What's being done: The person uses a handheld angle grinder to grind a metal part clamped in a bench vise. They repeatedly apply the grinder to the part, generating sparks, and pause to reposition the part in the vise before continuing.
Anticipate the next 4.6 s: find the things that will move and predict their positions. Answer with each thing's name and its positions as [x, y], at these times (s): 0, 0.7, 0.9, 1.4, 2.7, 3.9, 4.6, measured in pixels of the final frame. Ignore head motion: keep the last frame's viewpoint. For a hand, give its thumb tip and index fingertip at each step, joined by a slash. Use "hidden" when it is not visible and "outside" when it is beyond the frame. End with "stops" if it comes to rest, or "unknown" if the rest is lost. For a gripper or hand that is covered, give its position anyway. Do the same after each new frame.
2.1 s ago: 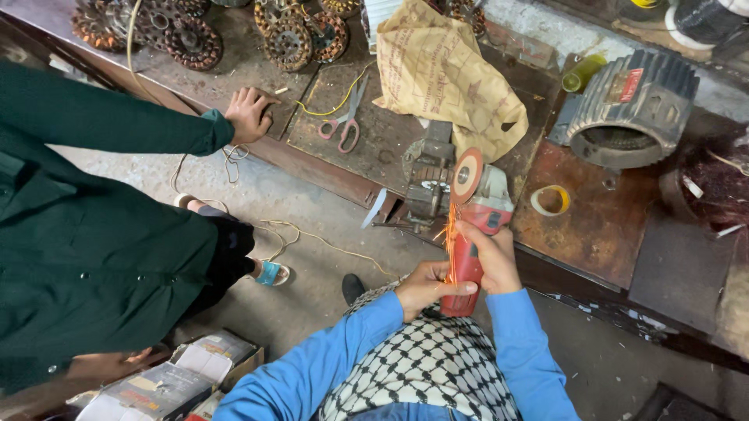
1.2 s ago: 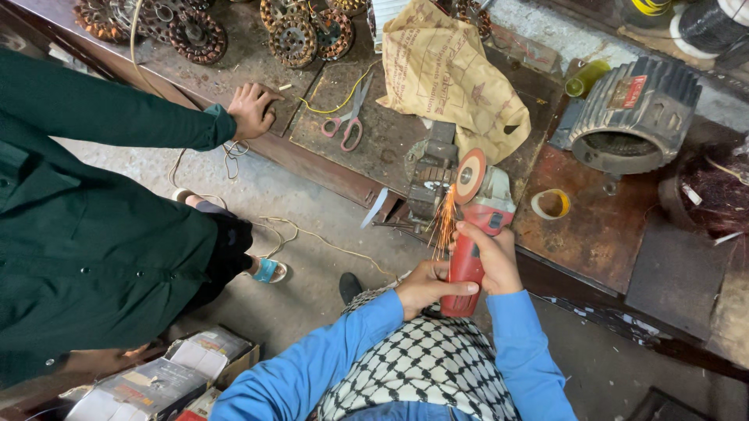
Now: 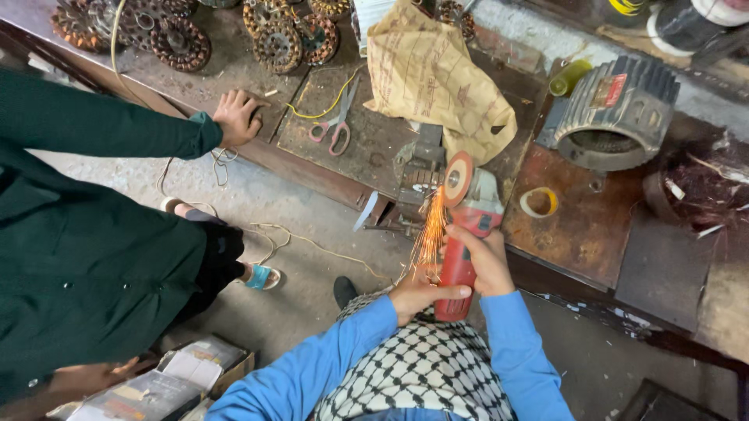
right hand: [453, 229]/[454, 219] [458, 228]/[459, 216] [456, 228]/[458, 217] [457, 228]/[458, 216] [467, 224]/[469, 218] stops

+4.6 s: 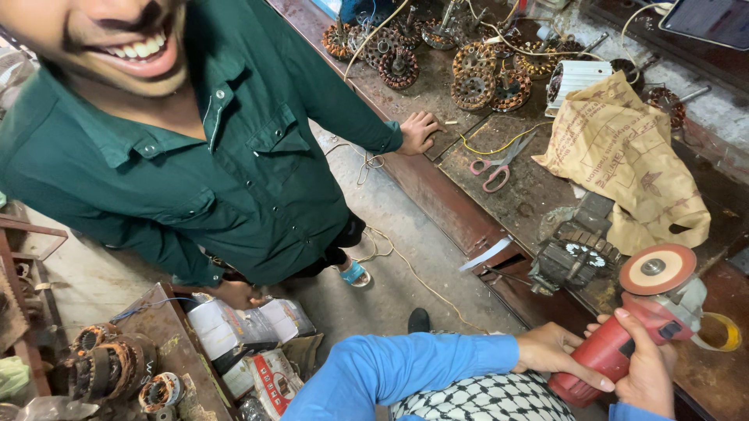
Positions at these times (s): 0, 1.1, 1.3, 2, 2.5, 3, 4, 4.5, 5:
left hand: [601, 384]/[596, 368] [611, 393]/[613, 381] [608, 394]/[608, 382] [608, 392]/[608, 384] [596, 385]/[604, 381] stops

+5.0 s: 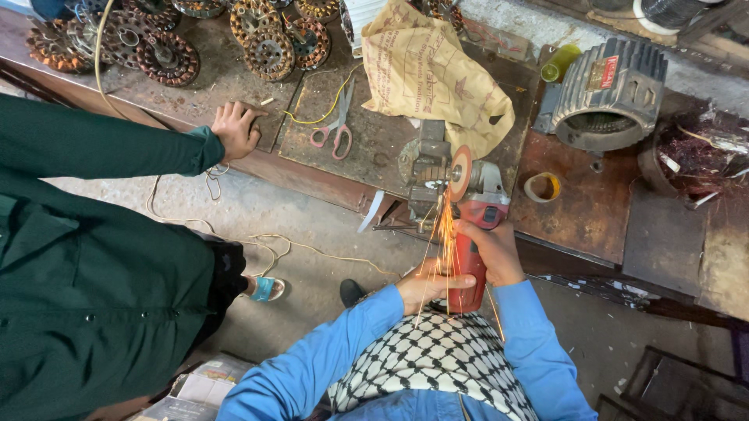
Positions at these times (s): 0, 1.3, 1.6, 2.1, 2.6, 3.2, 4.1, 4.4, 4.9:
red angle grinder: [474, 229] [474, 226] [477, 225] [478, 228] [477, 225] [494, 248] [481, 242] [487, 236] [488, 231]
left hand: [469, 281]/[475, 273] [471, 278]/[477, 272] [472, 278]/[478, 272] [473, 279]/[479, 273] [475, 279]/[475, 277] [480, 310]/[484, 293] [482, 302]/[484, 280] [487, 296]/[488, 275] [482, 285]/[489, 271]
right hand: [458, 224]/[460, 216] [460, 222]/[461, 215] [459, 222]/[463, 215] [462, 222]/[469, 211] [464, 221]/[472, 208] [477, 245]/[484, 233] [468, 237]/[466, 229] [478, 225]/[482, 212] [475, 221]/[481, 218]

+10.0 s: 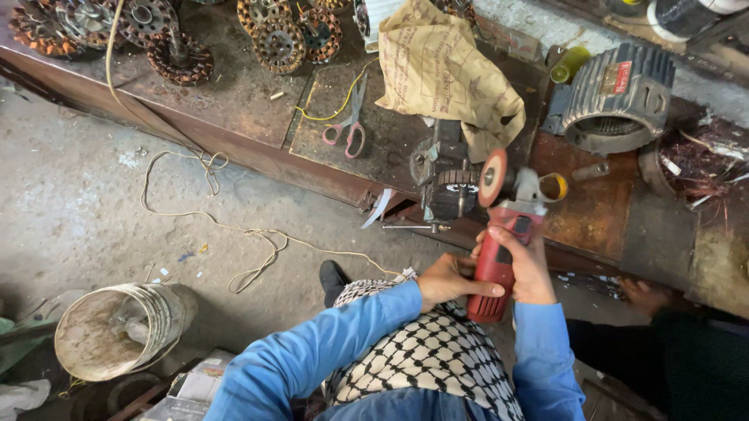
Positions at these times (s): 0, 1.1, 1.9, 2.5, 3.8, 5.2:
red angle grinder: [503, 239] [531, 235] [502, 223] [500, 220] [511, 239] [627, 231]
left hand: [496, 293]/[497, 277] [504, 298]/[501, 283] [503, 282]/[502, 270] [504, 280]/[506, 259] [500, 304]/[504, 285] [506, 292]/[498, 274]
right hand: [495, 231]/[496, 221] [492, 230]/[488, 223] [488, 216]/[485, 211] [487, 215]/[489, 202] [497, 236]/[494, 224] [578, 219]/[591, 235]

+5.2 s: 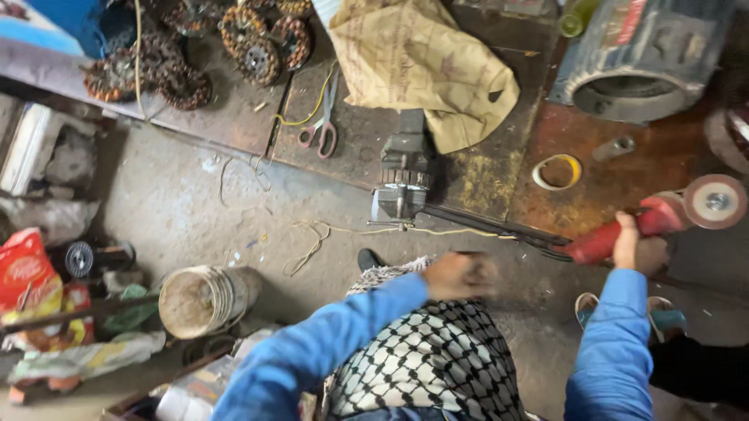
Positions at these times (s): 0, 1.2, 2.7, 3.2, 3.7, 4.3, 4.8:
red angle grinder: [650, 222] [582, 227] stops
slotted metal stator with shaft: [404, 180] [410, 197] [405, 202] [409, 201] [410, 195] stops
metal vise handle rod: [390, 223] hidden hidden [437, 244] [386, 242] [388, 241] [428, 242]
left hand: [494, 294]/[490, 272] [387, 215]/[392, 181] [375, 209]/[379, 188] [381, 208]/[385, 187] [386, 205]/[391, 185] stops
right hand: [615, 203]/[642, 223] [391, 217]/[390, 206] [389, 215]/[385, 210] [479, 240]/[479, 240] [328, 267]/[345, 235] [338, 248]/[340, 229] [455, 249]/[465, 257]

